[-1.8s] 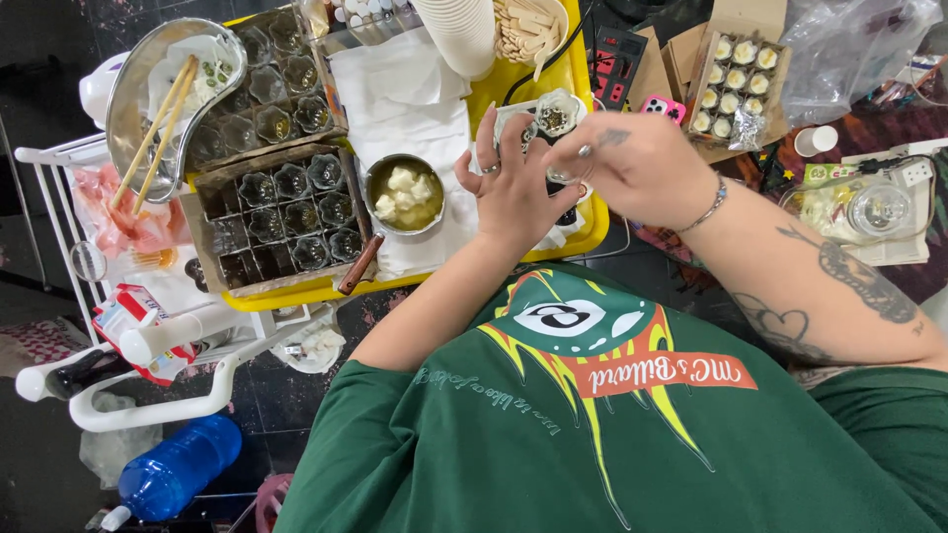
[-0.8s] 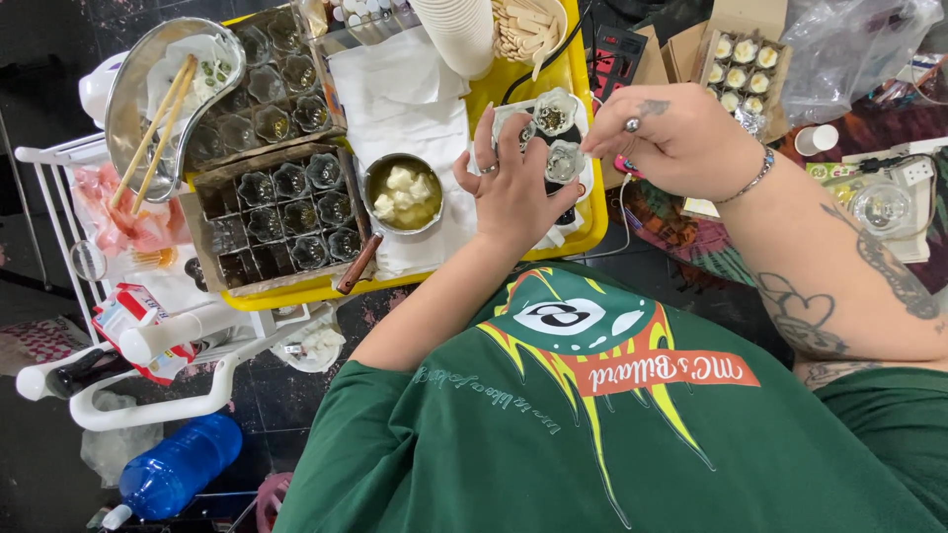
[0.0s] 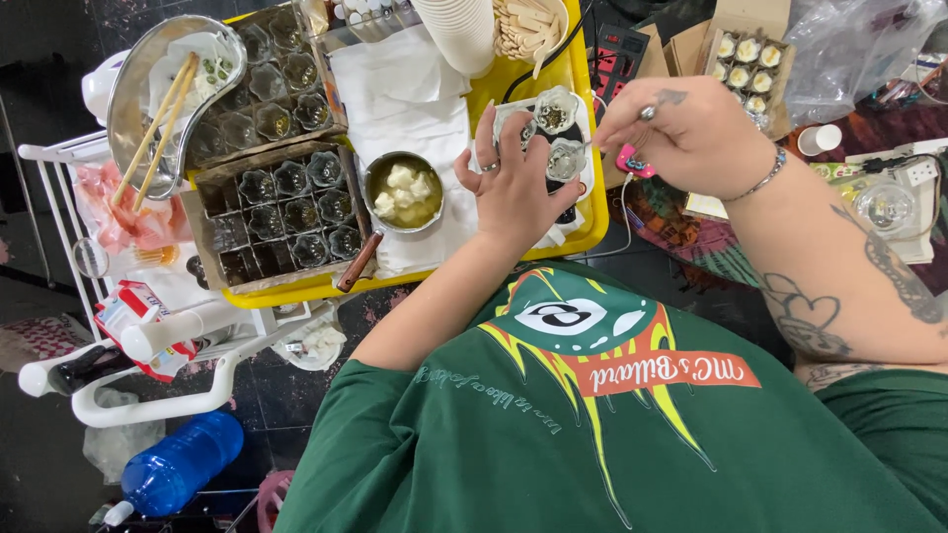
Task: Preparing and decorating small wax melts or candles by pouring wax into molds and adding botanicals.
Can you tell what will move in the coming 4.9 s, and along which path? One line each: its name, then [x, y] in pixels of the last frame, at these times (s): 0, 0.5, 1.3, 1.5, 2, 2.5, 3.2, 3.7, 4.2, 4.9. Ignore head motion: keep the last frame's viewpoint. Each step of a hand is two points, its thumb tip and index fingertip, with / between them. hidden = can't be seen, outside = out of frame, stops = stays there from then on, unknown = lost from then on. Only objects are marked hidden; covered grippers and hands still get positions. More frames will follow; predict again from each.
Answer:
thin metal stirring tool with ball end: [607, 136] [605, 132] [599, 154] [597, 154] [582, 114] [586, 117] [590, 120] [606, 136] [601, 144] [593, 154]
right hand: [636, 129]/[606, 135] [625, 125]/[602, 129] [614, 158]/[592, 154] [622, 151]/[593, 153] [588, 97]/[580, 96] [587, 101]/[586, 103] [595, 106]/[590, 109] [622, 129]/[603, 134] [622, 141]/[605, 143] [617, 147]/[594, 149]

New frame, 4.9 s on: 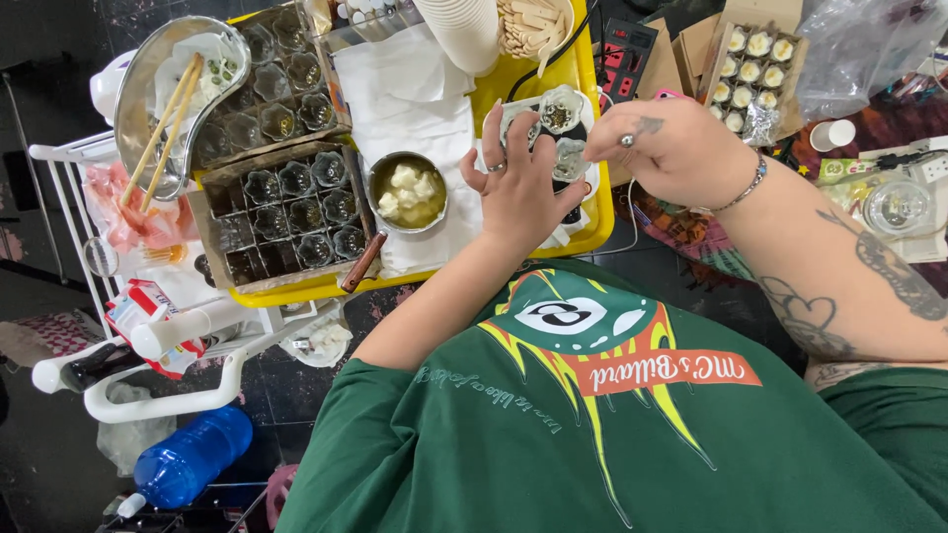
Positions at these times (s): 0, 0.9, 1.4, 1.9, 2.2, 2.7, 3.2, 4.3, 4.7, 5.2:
thin metal stirring tool with ball end: [595, 152] [596, 156] [598, 154] [603, 157] [605, 154] [618, 144] [602, 134] [567, 176] [580, 162] [612, 125]
right hand: [620, 145]/[597, 148] [610, 161]/[593, 159] [600, 160]/[586, 156] [620, 158]/[598, 155] [620, 156]/[600, 155] [645, 149]/[614, 147] [612, 136]/[594, 127] [579, 180]/[561, 170] [589, 176]/[573, 166] [619, 123]/[612, 133]

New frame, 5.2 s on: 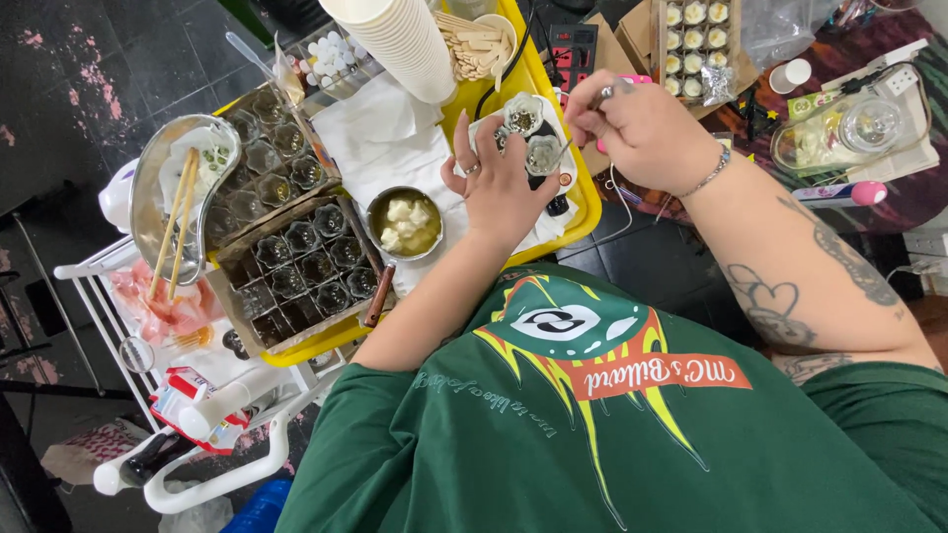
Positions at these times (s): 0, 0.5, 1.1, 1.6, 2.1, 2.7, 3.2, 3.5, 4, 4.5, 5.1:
thin metal stirring tool with ball end: [576, 126] [576, 130] [569, 109] [577, 103] [564, 112] [564, 120] [568, 116] [564, 115] [570, 130] [571, 145] [571, 156]
right hand: [583, 122]/[578, 133] [574, 125]/[574, 128] [567, 93]/[566, 96] [574, 87]/[571, 93] [560, 99]/[557, 101] [570, 115]/[562, 109] [572, 107]/[567, 106] [568, 107]/[569, 119] [572, 123]/[571, 123] [578, 141]/[570, 136] [581, 158]/[568, 155]

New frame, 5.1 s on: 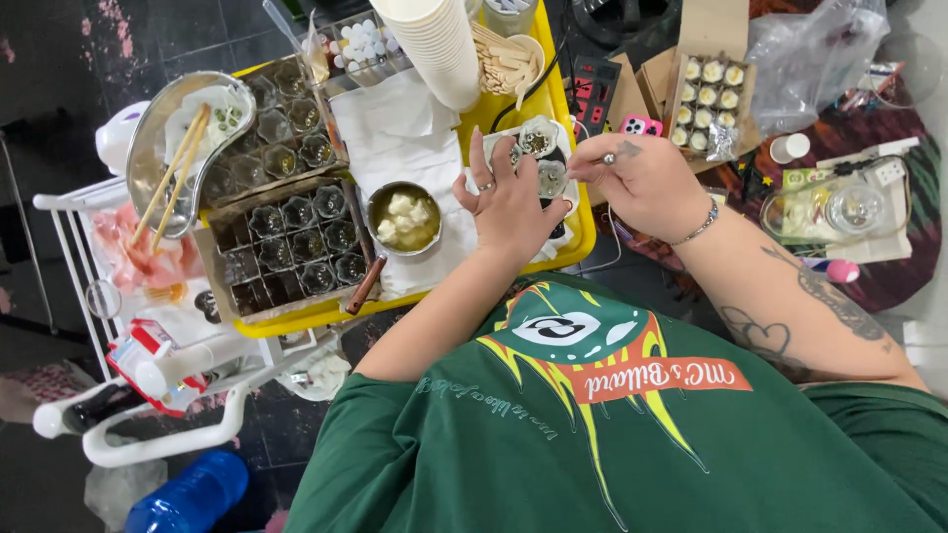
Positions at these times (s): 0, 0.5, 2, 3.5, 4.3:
thin metal stirring tool with ball end: [579, 169] [651, 116] [575, 112] [563, 125] [566, 118]
left hand: [566, 207]/[528, 173] [569, 182]/[520, 154] [556, 159]/[532, 129] stops
right hand: [588, 172]/[576, 167] [652, 106]/[656, 106] [579, 96]/[579, 106] [567, 107]/[570, 113] [567, 102]/[571, 111]

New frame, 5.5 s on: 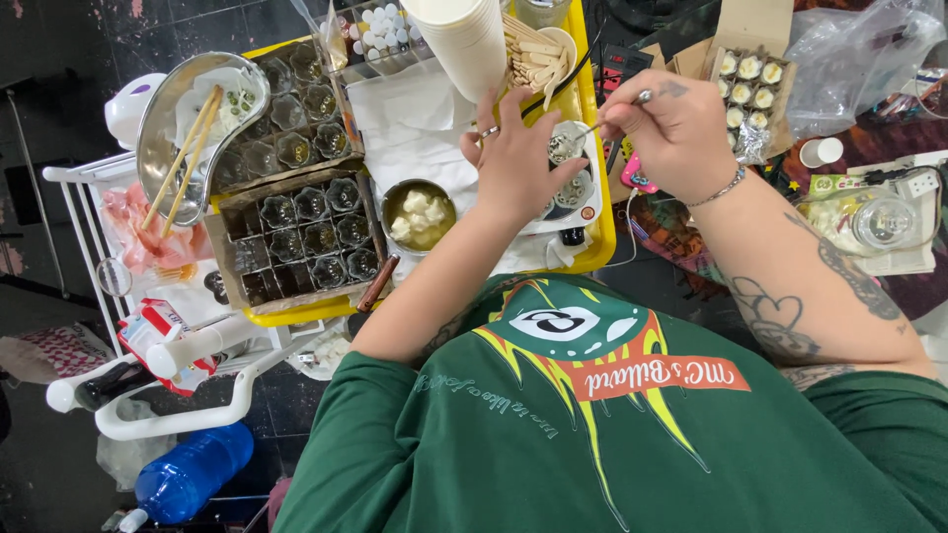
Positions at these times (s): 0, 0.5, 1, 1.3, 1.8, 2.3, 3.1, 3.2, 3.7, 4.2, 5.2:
thin metal stirring tool with ball end: [604, 121] [594, 140] [595, 122] [602, 117] [614, 115] [624, 139] [603, 213] [603, 227] [607, 249] [599, 269] [602, 257]
small flower-shaped glass candle cup: [566, 144] [566, 144] [567, 148] [570, 144] [576, 141] [535, 151] [515, 225] [515, 227] [514, 233] [513, 227] [516, 239]
left hand: [577, 167]/[555, 124] [555, 167]/[561, 127] [539, 163]/[574, 120] [545, 139]/[573, 132] [546, 157]/[565, 128] [535, 182]/[530, 122] [520, 249]/[511, 203] [521, 250]/[510, 203] [516, 255]/[507, 211] [515, 249]/[503, 205] [520, 261]/[510, 215]
right hand: [610, 107]/[609, 115] [605, 126]/[600, 135] [605, 112]/[598, 118] [611, 104]/[606, 112] [628, 103]/[617, 112] [650, 139]/[642, 144] [648, 224]/[628, 214] [650, 237]/[633, 224] [659, 264]/[641, 248] [630, 298]/[625, 276] [639, 264]/[623, 262]

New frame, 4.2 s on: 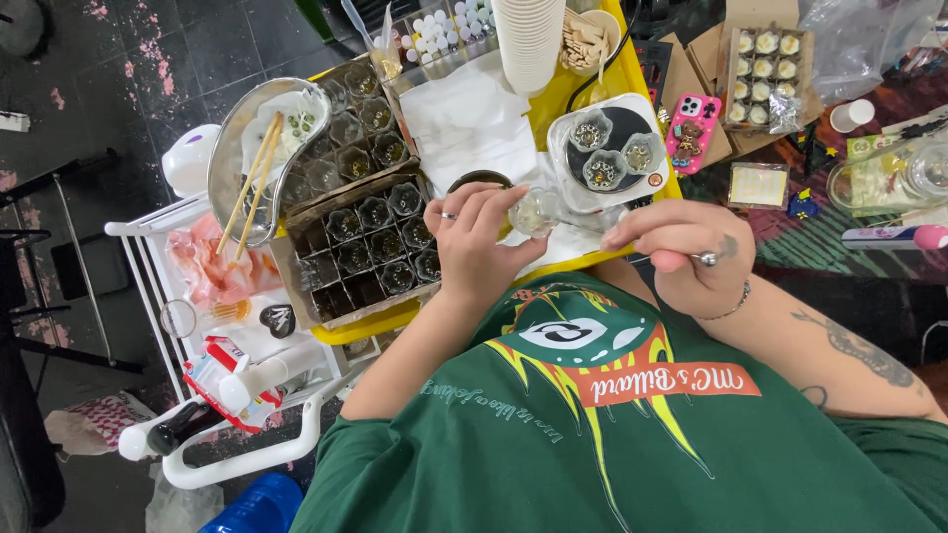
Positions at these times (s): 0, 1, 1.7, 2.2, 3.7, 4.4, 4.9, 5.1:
thin metal stirring tool with ball end: [619, 235] [621, 224] [639, 213] [630, 220] [634, 223] [643, 210] [623, 222] [589, 247]
right hand: [653, 258]/[647, 240] [658, 224]/[643, 227] [694, 211]/[672, 210] [677, 223]/[657, 220] [657, 241]/[652, 229] [659, 212]/[653, 204] [649, 228]/[641, 224] [582, 262]/[578, 247]

